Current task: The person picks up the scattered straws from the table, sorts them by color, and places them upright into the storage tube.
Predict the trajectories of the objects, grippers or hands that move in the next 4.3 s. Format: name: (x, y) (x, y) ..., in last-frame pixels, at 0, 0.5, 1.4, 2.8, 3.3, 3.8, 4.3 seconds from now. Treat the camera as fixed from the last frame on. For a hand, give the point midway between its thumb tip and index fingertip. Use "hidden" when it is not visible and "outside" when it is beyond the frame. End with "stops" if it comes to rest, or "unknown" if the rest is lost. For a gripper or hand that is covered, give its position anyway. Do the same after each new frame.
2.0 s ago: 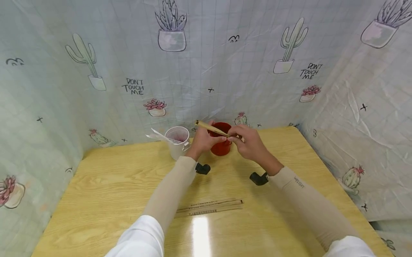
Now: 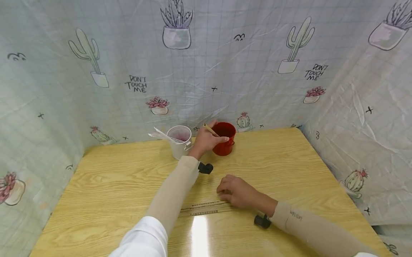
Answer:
tan paper-wrapped straw: (207, 203) (207, 203) (219, 188) (217, 128) (219, 122) (216, 134) hidden
right hand: (217, 197) (215, 206) (238, 182) (225, 134) (222, 132) (225, 136) (224, 172)

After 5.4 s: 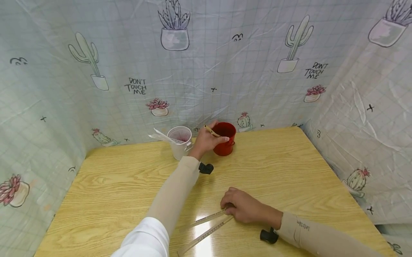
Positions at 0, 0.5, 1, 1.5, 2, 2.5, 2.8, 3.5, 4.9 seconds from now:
tan paper-wrapped straw: (209, 218) (215, 208) (220, 192) (223, 162) (227, 132) (221, 123) (215, 134) hidden hidden
right hand: (223, 214) (228, 207) (230, 191) (229, 165) (229, 139) (221, 129) (218, 132) (225, 156) (221, 226)

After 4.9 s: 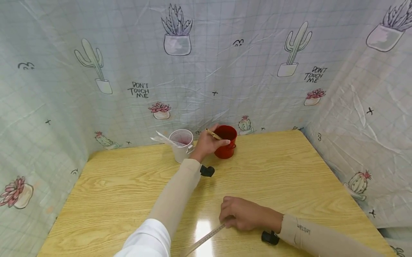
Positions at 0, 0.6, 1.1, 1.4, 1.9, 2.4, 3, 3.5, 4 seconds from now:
tan paper-wrapped straw: (214, 233) (217, 221) (219, 195) (218, 184) (224, 142) (224, 132) (217, 139) (220, 142) (223, 132)
right hand: (222, 228) (230, 212) (233, 189) (233, 179) (231, 147) (227, 136) (222, 139) stops

